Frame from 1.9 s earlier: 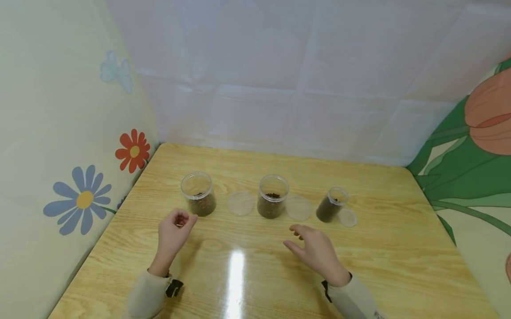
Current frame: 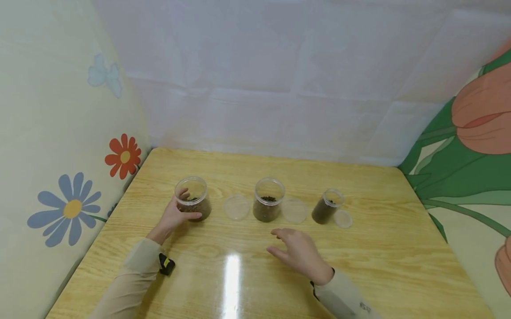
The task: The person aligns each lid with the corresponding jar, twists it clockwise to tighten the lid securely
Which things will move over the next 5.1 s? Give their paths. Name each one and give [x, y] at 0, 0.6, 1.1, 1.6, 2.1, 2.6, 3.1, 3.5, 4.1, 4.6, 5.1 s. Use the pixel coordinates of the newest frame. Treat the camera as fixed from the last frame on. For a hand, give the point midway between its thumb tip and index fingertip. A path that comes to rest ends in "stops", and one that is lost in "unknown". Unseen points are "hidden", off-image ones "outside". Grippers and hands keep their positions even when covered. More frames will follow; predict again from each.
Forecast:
wide translucent round lid: [236, 207] [236, 207] [236, 207] hidden hidden hidden [236, 207] [232, 206] [227, 203] [226, 200] [222, 197]
right hand: [272, 243] [247, 237] [230, 226] [225, 215] [223, 210] [224, 211] [226, 211] [219, 207] [216, 204] [216, 200] [213, 195]

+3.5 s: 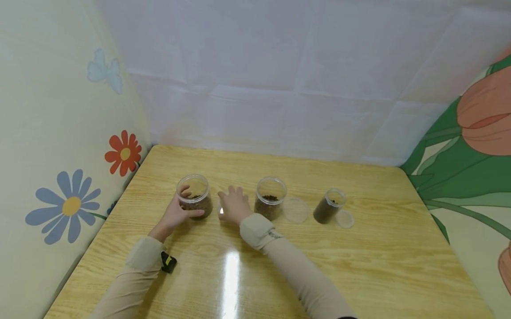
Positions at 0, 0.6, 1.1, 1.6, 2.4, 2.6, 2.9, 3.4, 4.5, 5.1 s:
wide translucent round lid: [232, 205] [228, 201] [226, 199] [223, 196] [219, 192] [215, 192] [210, 192] [207, 191] stops
right hand: [220, 206] [217, 203] [217, 199] [214, 194] [209, 191] [205, 190] [200, 190] [196, 191] stops

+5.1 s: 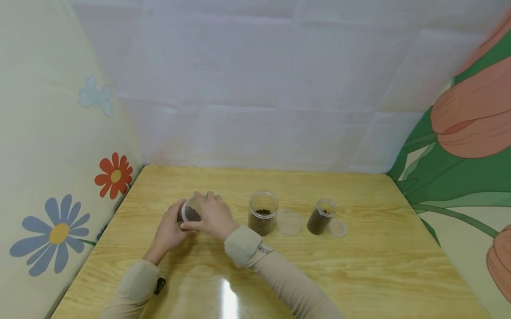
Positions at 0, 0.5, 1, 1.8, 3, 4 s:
right hand: [188, 211] [193, 208] [200, 210] [189, 211] [190, 215] [194, 216]

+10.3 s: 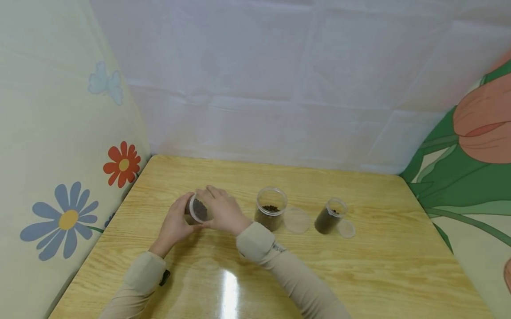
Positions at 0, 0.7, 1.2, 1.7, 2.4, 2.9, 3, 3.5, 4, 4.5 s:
wide translucent round lid: [204, 206] [205, 204] [203, 205] [204, 205] [204, 204] [204, 204] [203, 203] [200, 200] stops
right hand: [198, 210] [199, 206] [193, 211] [195, 211] [196, 210] [208, 206] [212, 208] [233, 224] [251, 237] [265, 247]

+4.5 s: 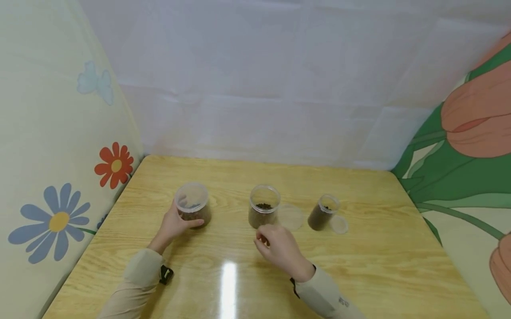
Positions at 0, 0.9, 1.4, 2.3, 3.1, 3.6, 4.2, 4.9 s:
left hand: [194, 208] [187, 227] [205, 240] [239, 216] [255, 210] [263, 209] [266, 207] [261, 206]
right hand: [258, 244] [275, 248] [287, 250] [292, 250] stops

